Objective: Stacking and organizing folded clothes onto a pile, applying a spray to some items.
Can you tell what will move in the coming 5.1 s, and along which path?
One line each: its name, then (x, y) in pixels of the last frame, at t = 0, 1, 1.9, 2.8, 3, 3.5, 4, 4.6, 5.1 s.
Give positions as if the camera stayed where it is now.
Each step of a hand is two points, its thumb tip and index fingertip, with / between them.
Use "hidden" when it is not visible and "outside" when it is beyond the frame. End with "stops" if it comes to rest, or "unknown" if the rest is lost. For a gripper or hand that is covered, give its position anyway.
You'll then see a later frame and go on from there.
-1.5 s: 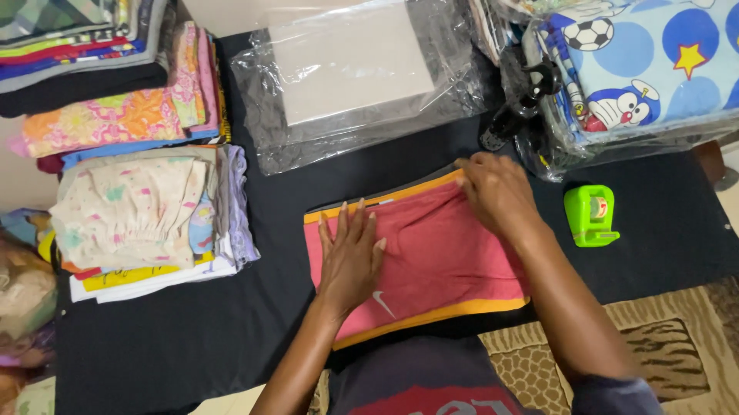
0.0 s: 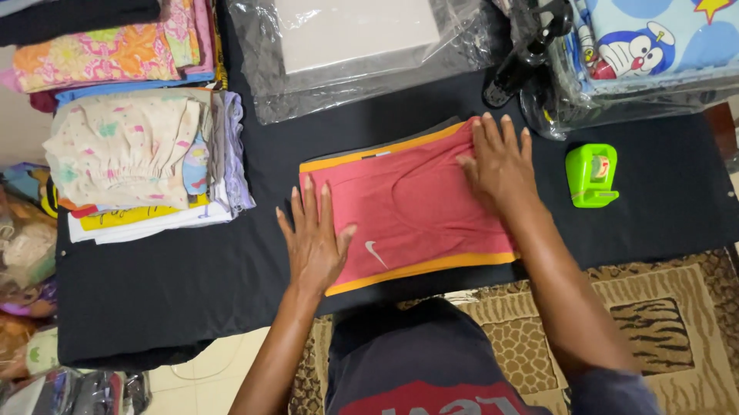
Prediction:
black spray bottle: (522, 60) (522, 60) (522, 60) (522, 60) (522, 60) (526, 48) (453, 119) (472, 164) (553, 193)
left hand: (355, 225)/(323, 187) (329, 289)/(325, 286) (367, 217)/(339, 182) (359, 196)/(333, 169) (352, 193)/(328, 172) (327, 191)/(305, 173) (314, 188)/(308, 176) (303, 186)/(305, 178) (301, 189)/(301, 177)
right hand: (460, 159)/(478, 122) (524, 244)/(529, 238) (442, 186)/(456, 147) (436, 185)/(450, 143) (478, 149)/(490, 128) (535, 23)/outside (394, 131)/(399, 118) (385, 177)/(403, 170) (455, 166)/(477, 162)

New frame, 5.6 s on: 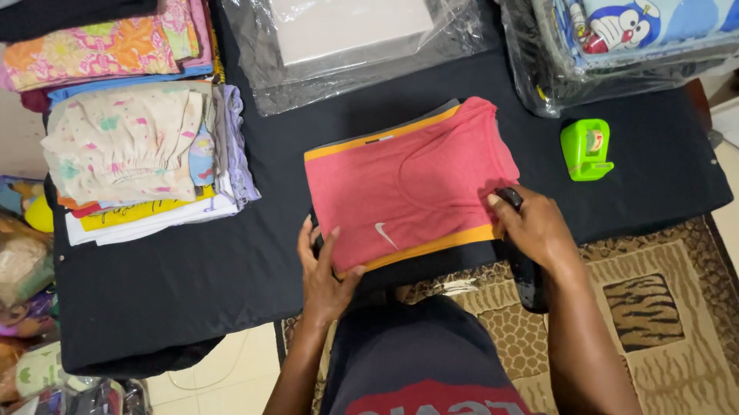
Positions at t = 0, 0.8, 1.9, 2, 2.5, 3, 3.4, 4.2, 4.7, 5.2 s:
black spray bottle: (523, 254) (406, 296) (371, 252) (371, 250) (442, 237) (479, 221) (458, 238) (398, 276) (439, 265) (528, 260)
left hand: (365, 264)/(337, 228) (343, 268)/(340, 261) (312, 172)/(304, 170) (312, 172)/(304, 170) (313, 168)/(307, 154) (396, 199)/(388, 152) (395, 198)/(390, 152) (357, 233)/(346, 191) (358, 239)/(348, 201) (489, 161)/(474, 113)
right hand: (492, 200)/(498, 207) (361, 245)/(373, 243) (320, 188)/(330, 205) (321, 187)/(324, 190) (407, 161)/(411, 183) (459, 138)/(456, 159) (429, 161)/(429, 181) (349, 252)/(355, 244) (398, 250)/(407, 242) (490, 215)/(496, 222)

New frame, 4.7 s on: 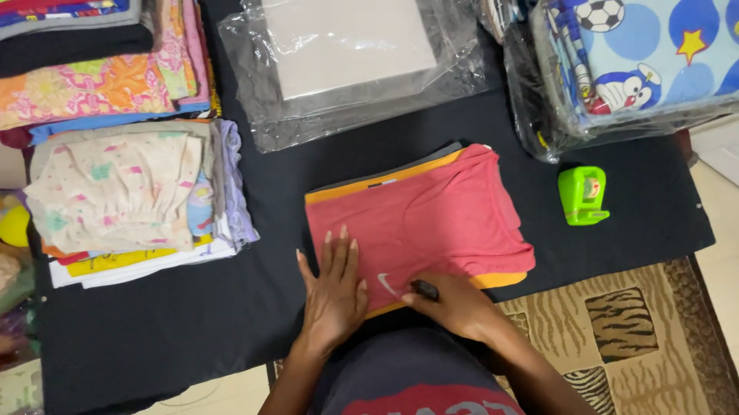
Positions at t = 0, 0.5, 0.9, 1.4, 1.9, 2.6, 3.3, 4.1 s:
black spray bottle: (445, 305) (530, 302) (554, 274) (551, 217) (503, 79) stops
left hand: (363, 282)/(352, 242) (499, 204)/(484, 154) (506, 175)/(497, 140) (508, 177)/(498, 142) (516, 180)/(501, 143) (440, 177)/(423, 143) (351, 235)/(301, 224) (342, 264)/(299, 262)
right hand: (406, 299)/(414, 287) (500, 261)/(504, 265) (528, 216)/(524, 221) (528, 165)/(525, 164) (515, 29)/(529, 17) (461, 178)/(465, 118) (465, 170)/(476, 132) (470, 198)/(496, 165)

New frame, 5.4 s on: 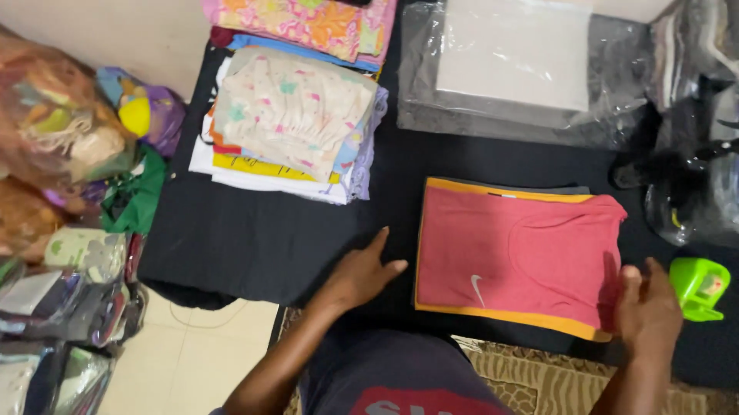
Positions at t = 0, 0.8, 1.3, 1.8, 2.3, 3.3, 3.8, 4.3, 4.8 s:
green plaid shirt: outside outside outside outside outside outside outside outside (349, 108)
left hand: (402, 263)/(380, 226) (346, 128)/(345, 99) (331, 16)/(332, 5) outside outside/(293, 2) outside outside outside (286, 117)/(301, 90)
right hand: (632, 271)/(650, 270) (489, 140)/(495, 124) outside outside unknown

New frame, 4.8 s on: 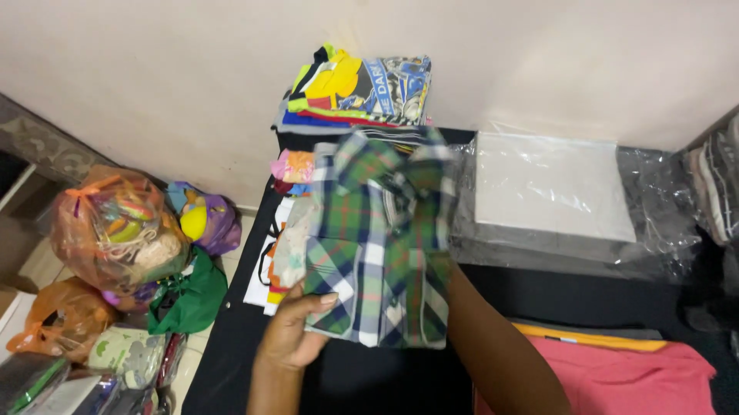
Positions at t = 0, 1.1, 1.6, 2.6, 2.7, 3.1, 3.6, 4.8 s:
green plaid shirt: (379, 240) outside outside (580, 404) (581, 408) (583, 405) (584, 411) (578, 400)
left hand: (328, 295)/(339, 256) (508, 397)/(482, 332) (507, 396)/(502, 345) (549, 396)/(536, 344) (535, 368)/(529, 331) (513, 339)/(508, 331) (515, 344)/(506, 337) (572, 396)/(542, 338)
right hand: (412, 177)/(384, 171) outside/(704, 396) outside/(696, 380) outside/(678, 405) (686, 404)/(688, 382) (692, 395)/(677, 378) (642, 356)/(633, 336) (610, 403)/(621, 354)

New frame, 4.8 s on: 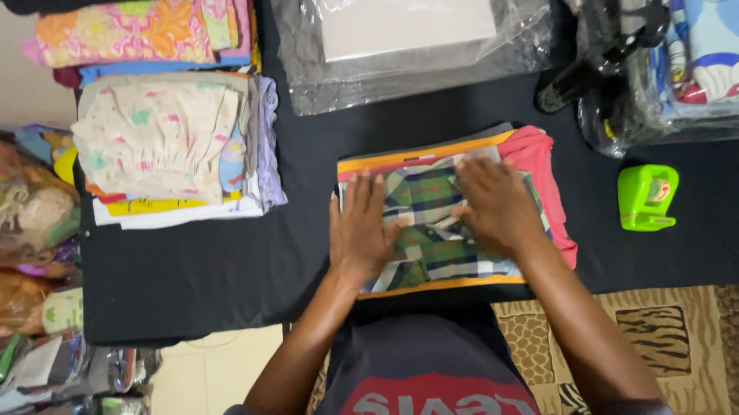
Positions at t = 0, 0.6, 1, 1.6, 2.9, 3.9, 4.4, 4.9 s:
black spray bottle: (595, 67) (595, 67) (595, 67) (595, 67) (576, 62) (505, 131) (596, 170) (574, 292)
left hand: (408, 219)/(380, 178) (430, 241)/(407, 198) (433, 249)/(408, 202) (478, 244)/(453, 183) (503, 241)/(491, 183) (502, 236)/(491, 179) (504, 234)/(493, 179) (500, 201)/(487, 188)
right hand: (449, 216)/(457, 170) (423, 240)/(439, 184) (462, 231)/(484, 170) (525, 196)/(526, 169) (571, 40)/(583, 24) (421, 169)/(431, 156) (500, 155)/(512, 150) (537, 233)/(542, 228)

